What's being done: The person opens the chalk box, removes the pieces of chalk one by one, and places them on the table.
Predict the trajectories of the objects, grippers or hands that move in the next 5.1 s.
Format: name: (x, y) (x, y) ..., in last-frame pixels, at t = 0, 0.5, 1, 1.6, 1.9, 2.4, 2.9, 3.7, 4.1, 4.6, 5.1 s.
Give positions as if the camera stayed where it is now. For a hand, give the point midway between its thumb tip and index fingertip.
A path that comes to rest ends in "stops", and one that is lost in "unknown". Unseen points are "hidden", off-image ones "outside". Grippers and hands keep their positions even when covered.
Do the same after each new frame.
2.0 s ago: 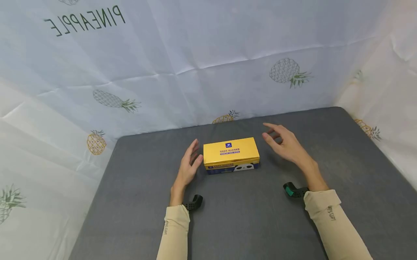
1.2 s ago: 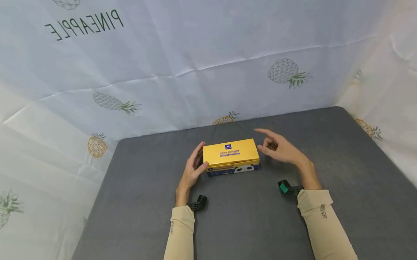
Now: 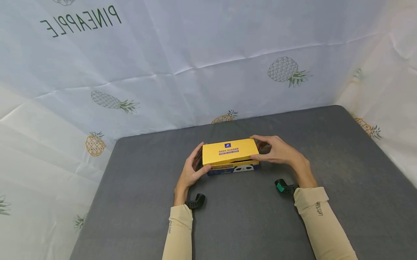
left hand: (207, 154) (207, 155) (207, 155) (207, 155) (206, 155) (207, 153) (207, 153) (208, 154) (210, 146) (219, 144) (201, 147)
right hand: (251, 149) (251, 149) (252, 144) (255, 148) (252, 138) (252, 126) (248, 144) stops

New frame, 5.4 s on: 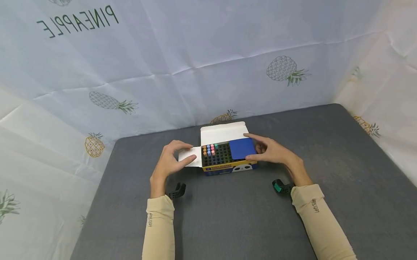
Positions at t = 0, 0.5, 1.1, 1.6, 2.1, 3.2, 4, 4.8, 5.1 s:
left hand: (194, 154) (206, 153) stops
right hand: (246, 147) (246, 147) (246, 147) (237, 143) (242, 135) (262, 146) (239, 143) (214, 146) (215, 147)

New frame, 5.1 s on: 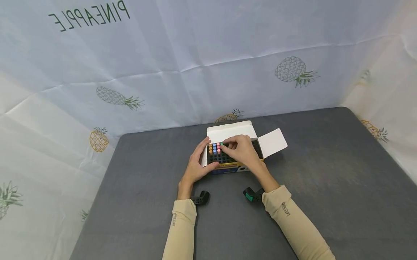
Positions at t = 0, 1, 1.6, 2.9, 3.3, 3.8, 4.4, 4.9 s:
green chalk stick: (222, 144) (221, 143) (221, 139) (253, 166) (277, 172) (288, 178) stops
right hand: (221, 146) (220, 141) (219, 135) (255, 161) (279, 167) (288, 171) (288, 171) (288, 167)

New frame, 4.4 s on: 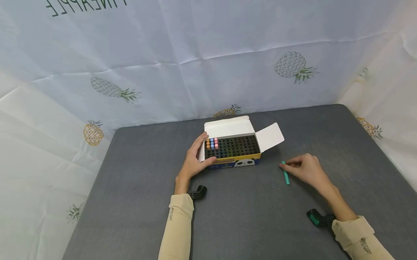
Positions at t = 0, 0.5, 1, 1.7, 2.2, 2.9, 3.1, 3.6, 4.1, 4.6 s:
right hand: (286, 167) (285, 163) (285, 163) (288, 140) (248, 135) (216, 147) (216, 148) (216, 148) (214, 143) (216, 137)

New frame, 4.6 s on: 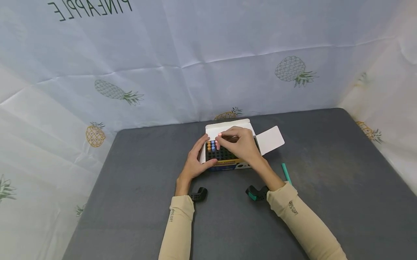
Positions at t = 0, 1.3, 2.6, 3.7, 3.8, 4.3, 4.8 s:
pale pink chalk stick: (219, 142) (248, 182) (295, 172) stops
right hand: (217, 138) (248, 184) (294, 167) (292, 167) (292, 166) (303, 155) (294, 140)

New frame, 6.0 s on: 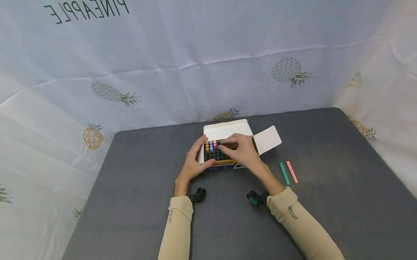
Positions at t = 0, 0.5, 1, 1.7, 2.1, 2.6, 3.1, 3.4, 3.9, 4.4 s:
bright pink chalk stick: (215, 145) (215, 145) (215, 145) (214, 141) (214, 139) (213, 147) (215, 160) (219, 168) (241, 172) (270, 168)
right hand: (220, 146) (215, 147) (215, 147) (212, 141) (212, 137) (211, 144) (213, 159) (217, 169) (239, 173) (270, 166)

